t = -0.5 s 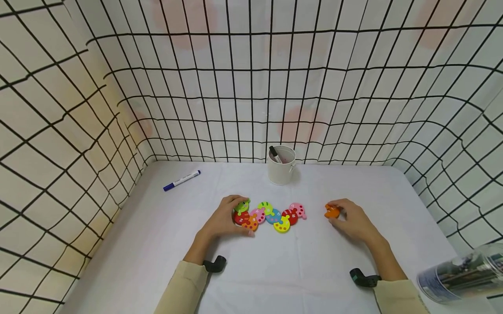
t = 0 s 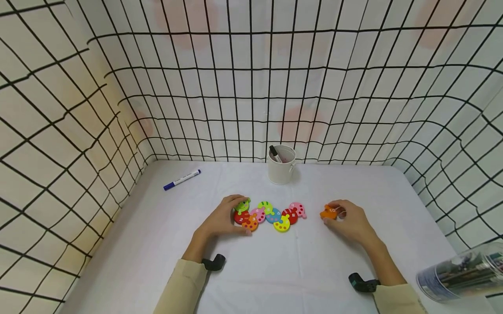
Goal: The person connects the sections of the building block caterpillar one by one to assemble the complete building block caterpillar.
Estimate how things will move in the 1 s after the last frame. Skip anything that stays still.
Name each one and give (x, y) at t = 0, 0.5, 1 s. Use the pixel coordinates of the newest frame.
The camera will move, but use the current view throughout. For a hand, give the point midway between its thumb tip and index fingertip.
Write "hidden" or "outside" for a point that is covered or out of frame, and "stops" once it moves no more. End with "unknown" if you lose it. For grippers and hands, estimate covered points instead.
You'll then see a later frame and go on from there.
orange caterpillar block section: (329, 214) (314, 216) (309, 215)
right hand: (329, 212) (314, 215) (309, 215)

